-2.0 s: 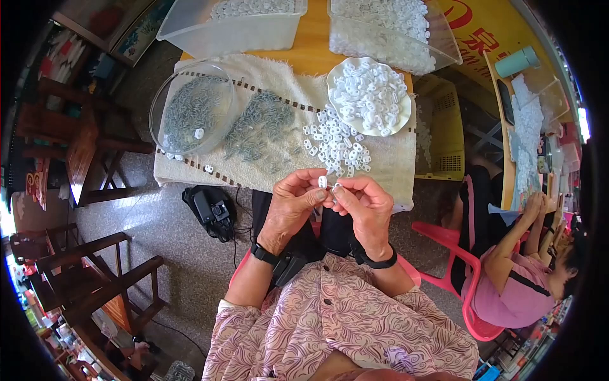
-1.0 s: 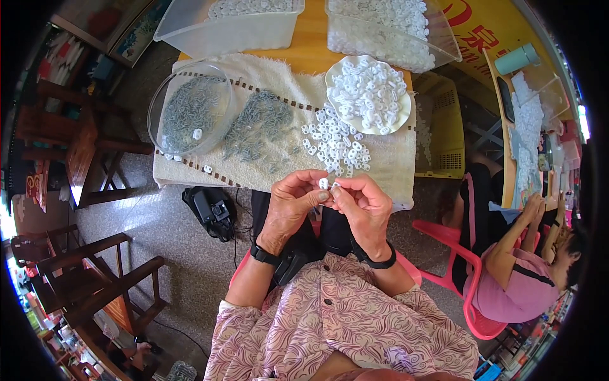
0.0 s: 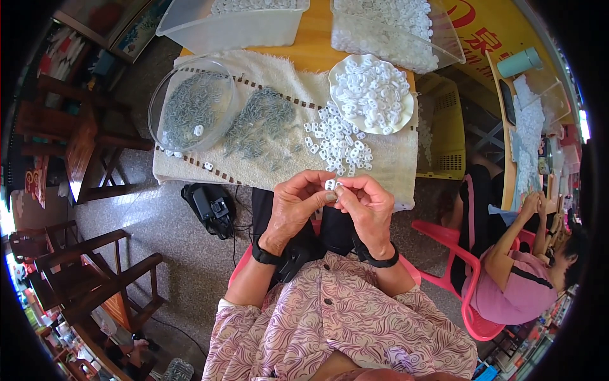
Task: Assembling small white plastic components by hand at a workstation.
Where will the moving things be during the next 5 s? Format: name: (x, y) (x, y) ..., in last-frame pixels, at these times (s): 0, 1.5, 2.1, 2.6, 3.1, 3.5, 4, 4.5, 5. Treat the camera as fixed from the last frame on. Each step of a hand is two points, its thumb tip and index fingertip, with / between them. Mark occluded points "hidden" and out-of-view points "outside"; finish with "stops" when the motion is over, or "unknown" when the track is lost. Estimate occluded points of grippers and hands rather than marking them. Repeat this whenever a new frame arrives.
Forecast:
white plastic cord-lock housing: (330, 185) (330, 192) (331, 195) (334, 196) (336, 194) (340, 199) (340, 202) (335, 189) (327, 178)
left hand: (332, 194)/(332, 176) (331, 198)/(331, 187) (331, 201)/(333, 190) (336, 202)/(336, 195) (335, 200)/(335, 190) (338, 208)/(341, 195) (344, 212)/(344, 201) (336, 197)/(340, 184) (327, 184)/(331, 170)
right hand: (342, 190)/(341, 184) (341, 193)/(339, 190) (340, 196)/(339, 195) (343, 195)/(341, 195) (347, 192)/(341, 192) (349, 196)/(346, 199) (348, 199)/(349, 204) (346, 188)/(344, 191) (345, 183)/(342, 186)

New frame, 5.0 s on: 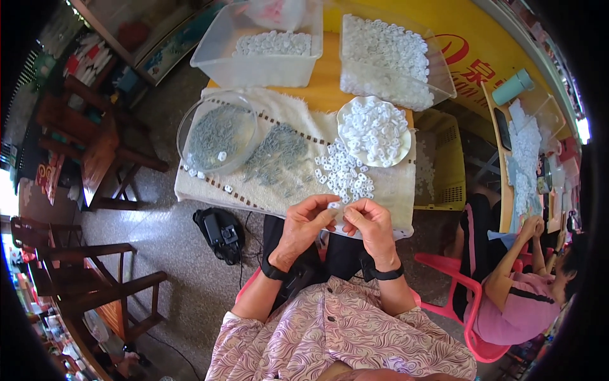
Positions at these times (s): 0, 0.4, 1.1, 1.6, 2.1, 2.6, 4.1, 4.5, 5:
white plastic cord-lock housing: (334, 205) (281, 97) hidden hidden hidden hidden hidden hidden hidden
small white plastic plunger: hidden hidden hidden hidden (348, 207) (330, 210) stops
left hand: (334, 210)/(337, 198) (285, 100)/(284, 93) (277, 66)/(275, 64) (314, 199)/(314, 192) (328, 216)/(330, 211) (326, 212)/(328, 213) (284, 193)/(281, 191) (278, 192)/(275, 188) (286, 192)/(285, 189)
right hand: (349, 210)/(347, 212) (354, 212)/(351, 214) (373, 199)/(373, 200) (366, 204)/(365, 199) (353, 210)/(354, 204) (334, 215)/(332, 209) (328, 212)/(327, 210) unknown

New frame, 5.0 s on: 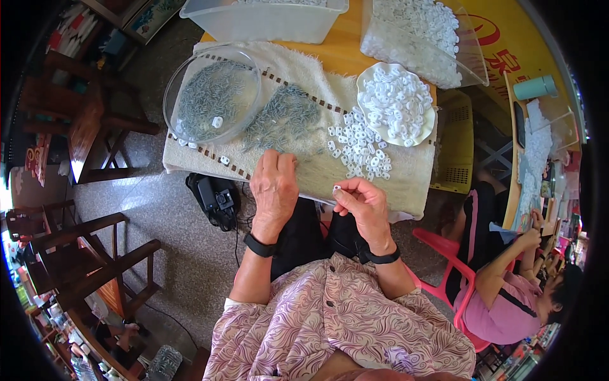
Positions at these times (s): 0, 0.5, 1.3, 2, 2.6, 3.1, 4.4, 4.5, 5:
tiny metal spring: hidden hidden (302, 176) (333, 192) (336, 193) stops
left hand: (291, 164)/(290, 161) (287, 167)/(288, 161) (298, 175)/(298, 172) (327, 193)/(329, 185) (329, 195)/(331, 187) (330, 191)/(332, 182) (329, 188)/(328, 190) (329, 188)/(326, 191) (332, 191)/(330, 195)

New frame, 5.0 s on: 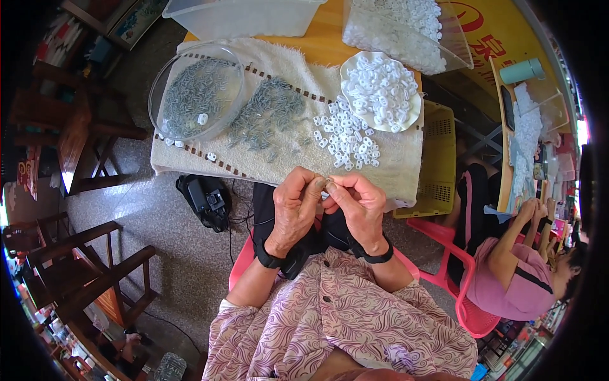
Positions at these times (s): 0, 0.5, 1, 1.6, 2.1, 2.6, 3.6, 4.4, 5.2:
small white plastic plunger: (329, 180) (330, 178) (353, 176) (382, 169) (380, 168) (378, 170) (354, 178) (349, 179) (347, 181)
white plastic cord-lock housing: hidden hidden hidden hidden hidden (349, 148) (338, 181) (333, 179) (330, 182)
left hand: (321, 181)/(319, 185) (319, 178)/(322, 183) (320, 177)/(322, 181) (355, 158)/(366, 149) (352, 158)/(358, 146) (348, 149)/(347, 144) (333, 180)/(339, 169) (332, 184)/(333, 174) (332, 188)/(330, 179)
right hand: (333, 186)/(331, 180) (335, 182)/(332, 176) (354, 181)/(352, 178) (384, 173)/(382, 169) (381, 173)/(379, 169) (379, 174)/(377, 171) (358, 182)/(356, 178) (352, 184)/(351, 179) (350, 186)/(348, 181)

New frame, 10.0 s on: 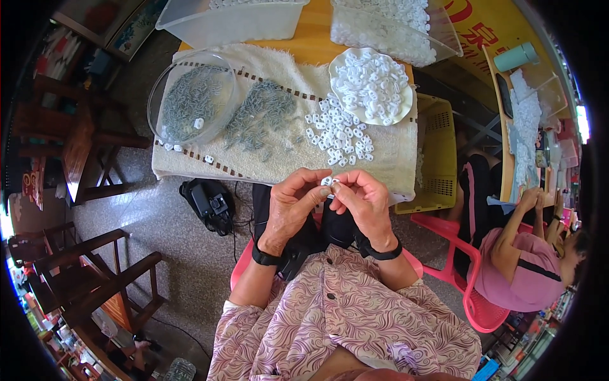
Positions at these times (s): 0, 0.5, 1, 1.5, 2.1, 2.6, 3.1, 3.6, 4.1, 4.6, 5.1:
small white plastic plunger: (335, 182) (335, 182) (334, 183) (334, 183) (334, 183) (336, 186) (337, 191) (333, 189) (336, 187) (339, 192) (340, 197)
white plastic cord-lock housing: (326, 181) (327, 182) (327, 183) (328, 181) (327, 182) (329, 186) (330, 191) (329, 189) (329, 185) (332, 192) (333, 195)
left hand: (327, 189)/(328, 175) (327, 191)/(329, 176) (327, 192)/(328, 175) (327, 189)/(328, 173) (326, 190)/(329, 173) (328, 193)/(330, 181) (326, 198)/(328, 190) (326, 196)/(328, 191) (329, 194)/(333, 175) (331, 205)/(335, 181) (332, 206)/(338, 184)
right hand: (337, 186)/(335, 183) (338, 188)/(336, 184) (337, 187)/(335, 182) (338, 187)/(335, 181) (338, 187)/(335, 180) (340, 187)/(337, 185) (340, 193)/(338, 195) (336, 191)/(335, 192) (342, 191)/(335, 189) (345, 195)/(340, 196) (344, 202)/(341, 197)

